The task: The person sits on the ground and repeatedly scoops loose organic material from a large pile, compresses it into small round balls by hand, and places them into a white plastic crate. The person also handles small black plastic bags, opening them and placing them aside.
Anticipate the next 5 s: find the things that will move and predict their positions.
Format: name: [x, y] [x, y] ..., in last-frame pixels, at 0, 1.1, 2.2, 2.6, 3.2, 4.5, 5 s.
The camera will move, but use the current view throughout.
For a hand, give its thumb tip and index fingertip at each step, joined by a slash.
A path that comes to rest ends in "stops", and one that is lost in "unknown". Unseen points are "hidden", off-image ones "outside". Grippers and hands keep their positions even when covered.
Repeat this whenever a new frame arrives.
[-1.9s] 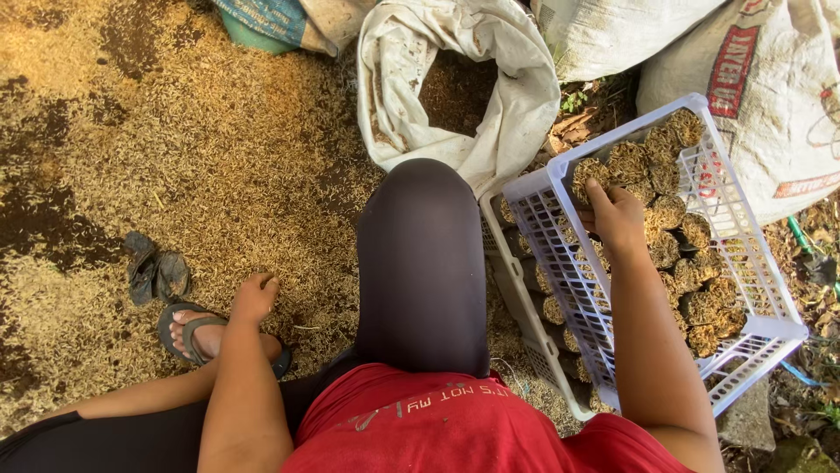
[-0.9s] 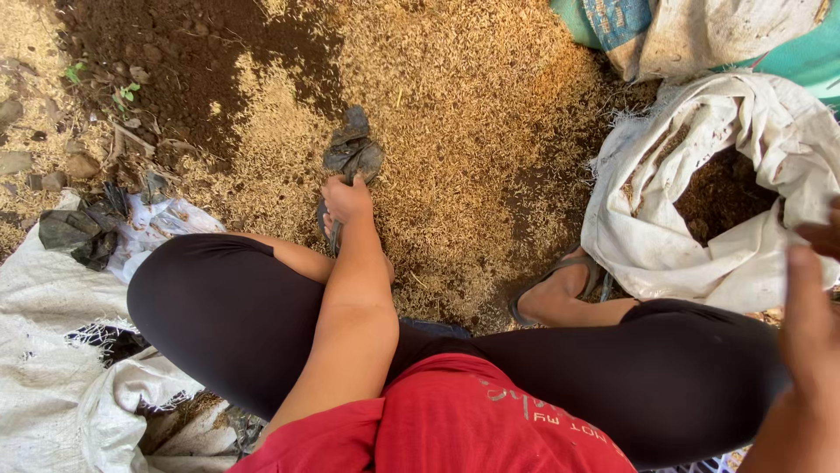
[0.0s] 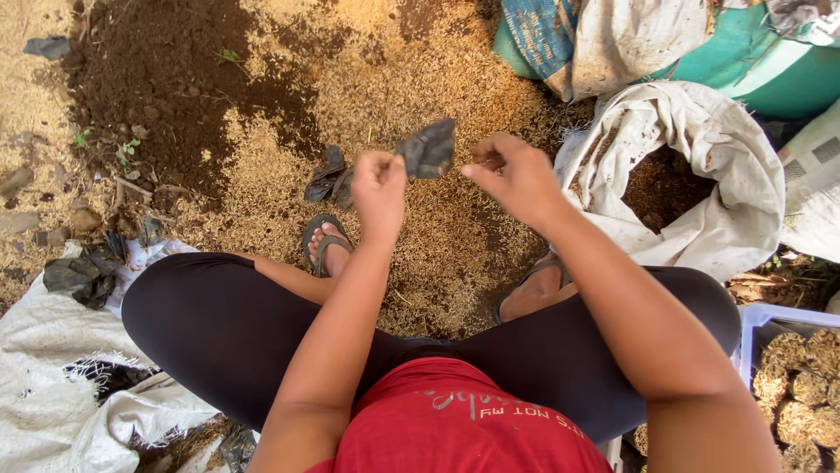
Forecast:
small black plastic bag: [428, 148] [462, 168] [467, 169] [475, 174] [478, 179] [471, 175] [460, 184]
left hand: [398, 159]/[392, 160] [442, 181]/[448, 181] [441, 178]/[437, 170] [445, 175]/[447, 169] [443, 183]/[455, 176] [444, 177]/[442, 171] [443, 177]/[434, 161]
right hand: [466, 173]/[481, 160] [488, 173]/[489, 153] [460, 200]/[462, 194] [459, 219]/[458, 188] [460, 217]/[458, 198] [458, 212]/[465, 196] [464, 212]/[459, 206]

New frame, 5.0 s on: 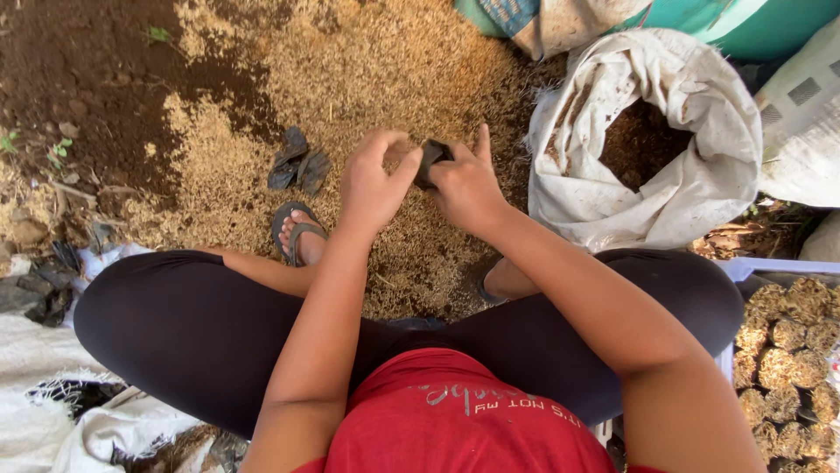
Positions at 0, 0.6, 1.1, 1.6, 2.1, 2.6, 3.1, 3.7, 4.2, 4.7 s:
small black plastic bag: [432, 163] [363, 184] [370, 189] [371, 186] [376, 185] [371, 190] stops
left hand: [412, 160]/[400, 141] [365, 179]/[356, 180] [373, 192]/[368, 187] [369, 193]/[359, 182] [364, 189]/[367, 180] [364, 193]/[368, 178] [368, 191]/[366, 180] [368, 196]/[368, 179] [363, 197]/[362, 176] [365, 186]/[355, 180]
right hand: [438, 195]/[432, 188] [383, 190]/[391, 188] [447, 39]/[457, 27] [442, 127]/[455, 118] [450, 194]/[461, 217] [468, 138]/[458, 147] [435, 194]/[440, 163] [389, 170]/[384, 165] [386, 198]/[373, 189] [406, 196]/[399, 182]

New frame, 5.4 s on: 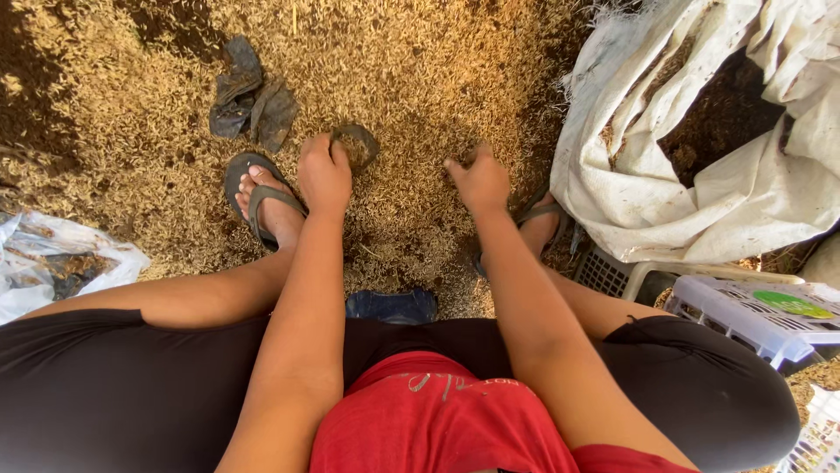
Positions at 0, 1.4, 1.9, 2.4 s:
left hand: [335, 140]/[331, 135] [338, 154]/[341, 136] [340, 164]/[339, 133] [333, 138]/[320, 124]
right hand: [457, 162]/[473, 160] [440, 126]/[446, 110] [366, 151]/[360, 130] [364, 145]/[376, 128]

